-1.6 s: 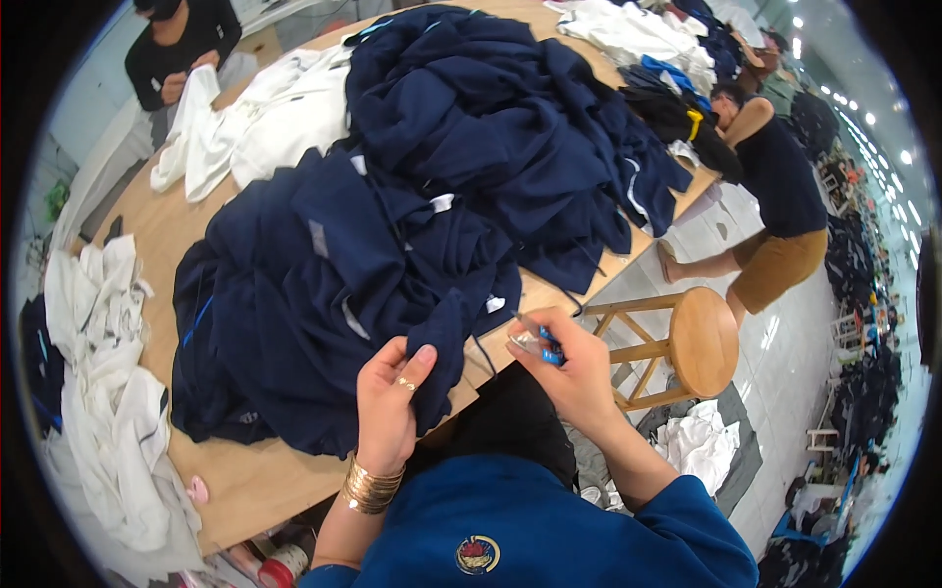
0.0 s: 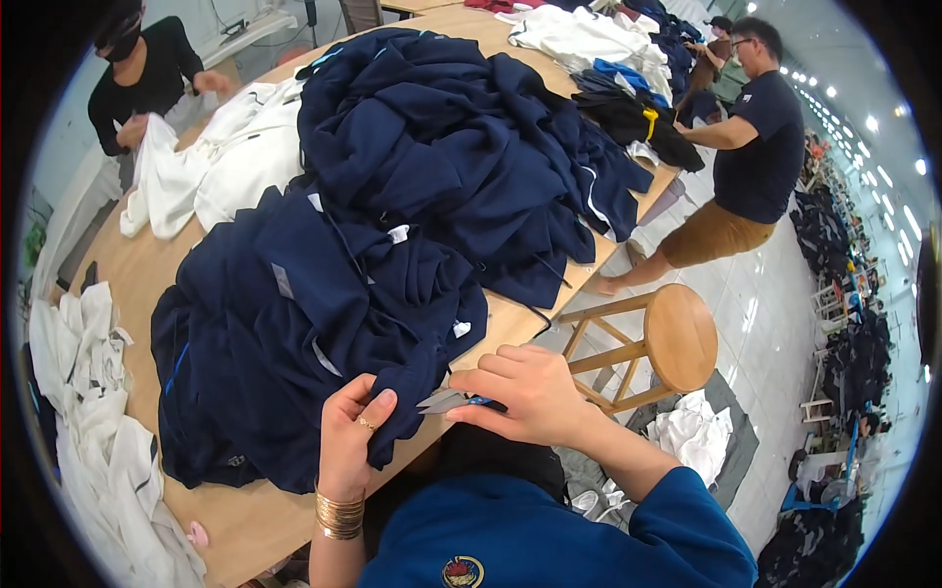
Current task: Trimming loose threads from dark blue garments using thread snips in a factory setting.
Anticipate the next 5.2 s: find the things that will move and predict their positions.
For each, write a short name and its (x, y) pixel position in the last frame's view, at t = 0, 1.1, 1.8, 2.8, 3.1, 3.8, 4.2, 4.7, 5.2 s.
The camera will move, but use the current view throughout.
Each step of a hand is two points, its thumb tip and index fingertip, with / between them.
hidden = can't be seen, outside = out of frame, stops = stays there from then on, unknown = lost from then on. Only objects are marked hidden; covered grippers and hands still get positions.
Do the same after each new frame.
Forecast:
blue-handled thread snips: (456, 400) (469, 398) (462, 401) (460, 396) (464, 396) (499, 390) (515, 440) (517, 452) (479, 377)
navy shorts with gray logo: (324, 323) (303, 358) stops
left hand: (391, 390)/(398, 390) (406, 400)/(386, 359) (406, 398)/(395, 353) (411, 403)/(398, 352) (409, 404)/(396, 353) (400, 394)/(385, 350) (403, 390)/(388, 350) (409, 394)/(391, 354) (393, 398)/(385, 371)
right hand: (454, 414)/(465, 386) (467, 415)/(474, 384) (456, 420)/(465, 388) (454, 414)/(468, 384) (457, 414)/(472, 387) (462, 397)/(454, 382) (455, 455)/(441, 435) (459, 453)/(458, 442) (434, 415)/(422, 391)

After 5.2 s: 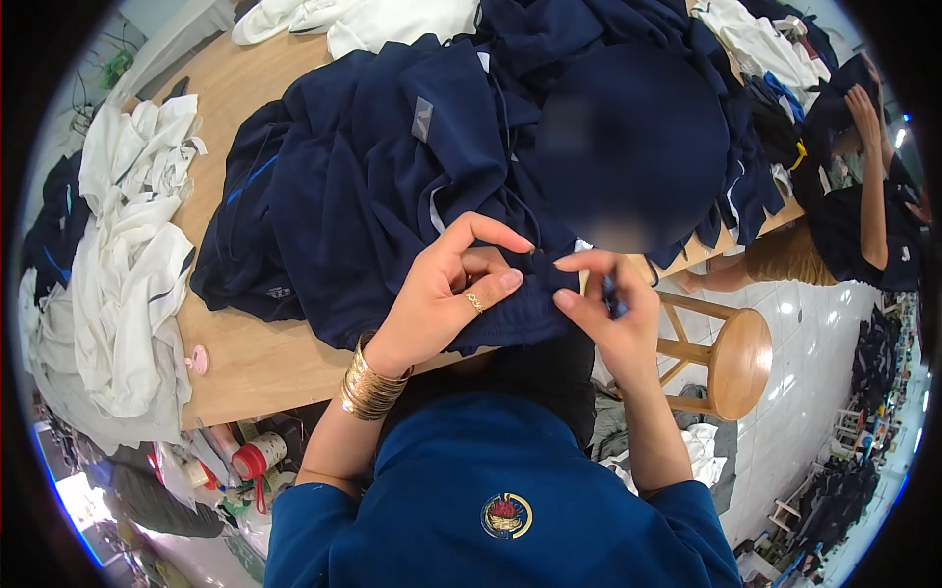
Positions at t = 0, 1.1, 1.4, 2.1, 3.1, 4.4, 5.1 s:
blue-handled thread snips: (612, 298) (604, 323) (598, 327) hidden (626, 300) (615, 277) (612, 289)
navy shorts with gray logo: (434, 198) (434, 196) (436, 199) (435, 201) (437, 197) (415, 205) (428, 205)
left hand: (518, 281)/(520, 249) (524, 320)/(519, 228) (528, 335)/(533, 246) (530, 331)/(529, 241) (529, 317)/(533, 242) (465, 300)/(464, 289) (467, 304)/(479, 282)
right hand: (547, 318)/(547, 287) (547, 316)/(570, 281) (562, 337)/(582, 304) unknown

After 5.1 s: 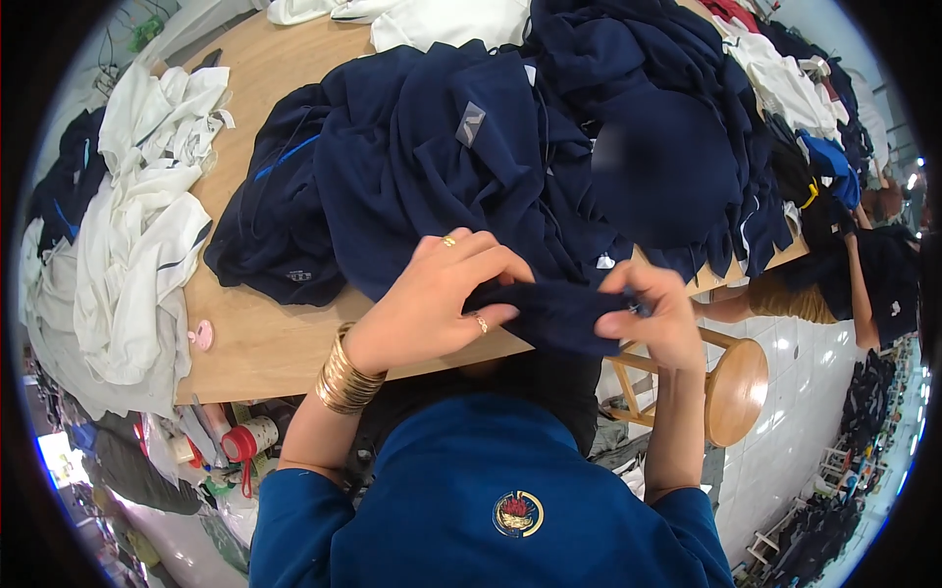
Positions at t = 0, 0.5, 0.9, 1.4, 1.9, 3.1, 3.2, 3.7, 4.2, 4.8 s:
blue-handled thread snips: (637, 304) (689, 265) (715, 260) (722, 257) (735, 260) (759, 227) (756, 225) (750, 238) (592, 329) (561, 353)
navy shorts with gray logo: (471, 206) (482, 226) (478, 233) (474, 233) (476, 236) (483, 208) (482, 208) (483, 217) (480, 228) (482, 225)
left hand: (498, 306)/(513, 286) (392, 294)/(416, 275) (378, 296)/(409, 267) (371, 297)/(404, 262) (380, 298)/(411, 261) (314, 268)/(345, 249) (310, 264)/(341, 246) (320, 248)/(346, 229) (423, 300)/(459, 264) (439, 294)/(483, 243)
right hand: (594, 328)/(599, 301) (665, 272)/(661, 273) (686, 262)/(687, 265) (691, 261)/(691, 260) (701, 265)/(705, 263) (738, 223)/(744, 219) (734, 231)/(733, 219) (726, 254)/(723, 240) (551, 318)/(547, 293) (514, 335)/(514, 317)

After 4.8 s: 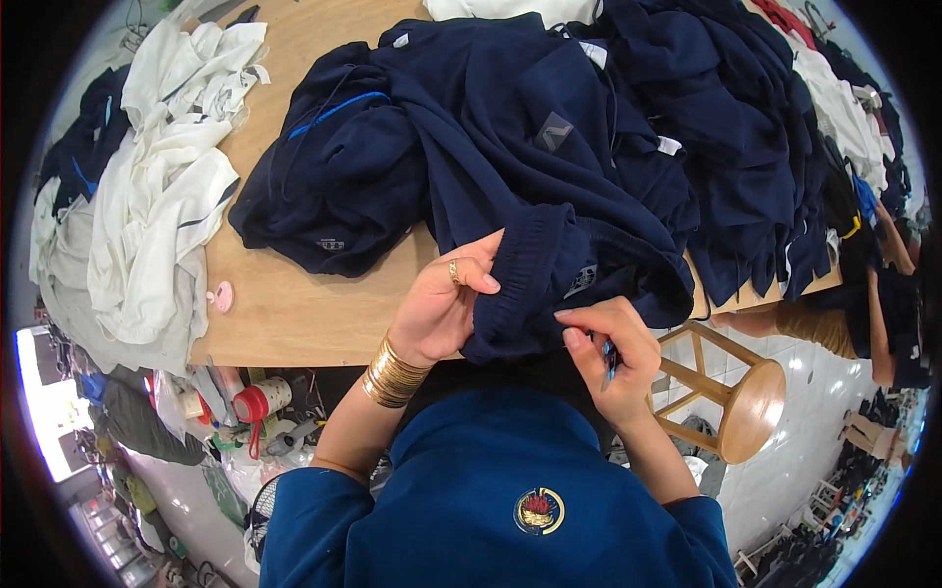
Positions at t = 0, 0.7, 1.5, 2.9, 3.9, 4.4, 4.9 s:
blue-handled thread snips: (609, 362) (516, 419) (515, 426) (708, 237) (708, 235) (678, 273) (665, 262)
navy shorts with gray logo: (545, 213) (556, 218) (560, 219) (507, 279) (507, 258) (374, 48) outside
left hand: (490, 282)/(541, 231) (450, 195)/(489, 173) (463, 191)/(512, 162) (401, 297)/(446, 279) (387, 296)/(426, 269) unknown
right hand: (563, 335)/(567, 317) (525, 375)/(502, 335) (523, 396)/(496, 363) (662, 239)/(667, 257) (669, 243)/(676, 252) (663, 261)/(657, 271) (646, 255)/(642, 266)

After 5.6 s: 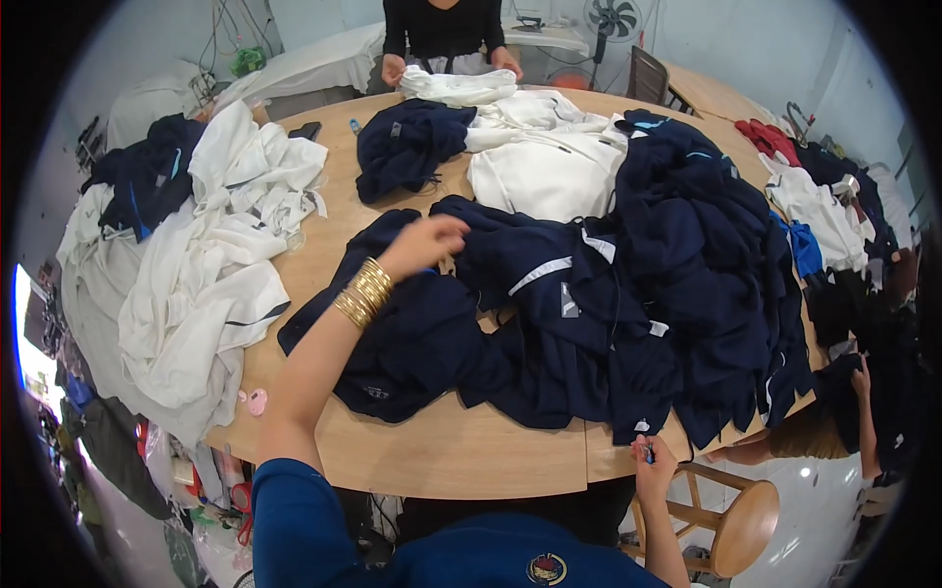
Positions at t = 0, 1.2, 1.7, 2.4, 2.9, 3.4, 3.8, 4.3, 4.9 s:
blue-handled thread snips: (646, 453) (620, 451) (619, 454) (634, 442) (680, 428) (696, 357) (646, 383) (722, 432) (632, 426)
navy shorts with gray logo: (409, 144) (416, 142) (444, 136) (424, 142) stops
navy shorts with blue stripe: (400, 331) hidden hidden (403, 318) (482, 289) (670, 280) (666, 366) (658, 410) (598, 396)
left hand: (459, 241)/(462, 229) (396, 117)/(396, 116) (439, 146)/(425, 117) (441, 321)/(436, 287) (427, 164)/(445, 160) (483, 68)/(480, 55) (563, 340)/(586, 319) (526, 362)/(526, 367) (505, 372)/(506, 371)
right hand: (639, 442)/(640, 445) (626, 448)/(629, 441) (622, 450)/(628, 442) (635, 442)/(636, 433) (667, 408)/(656, 402) (688, 364)/(710, 340) (650, 391)/(663, 374) (702, 430)/(715, 416) (629, 422)/(643, 412)

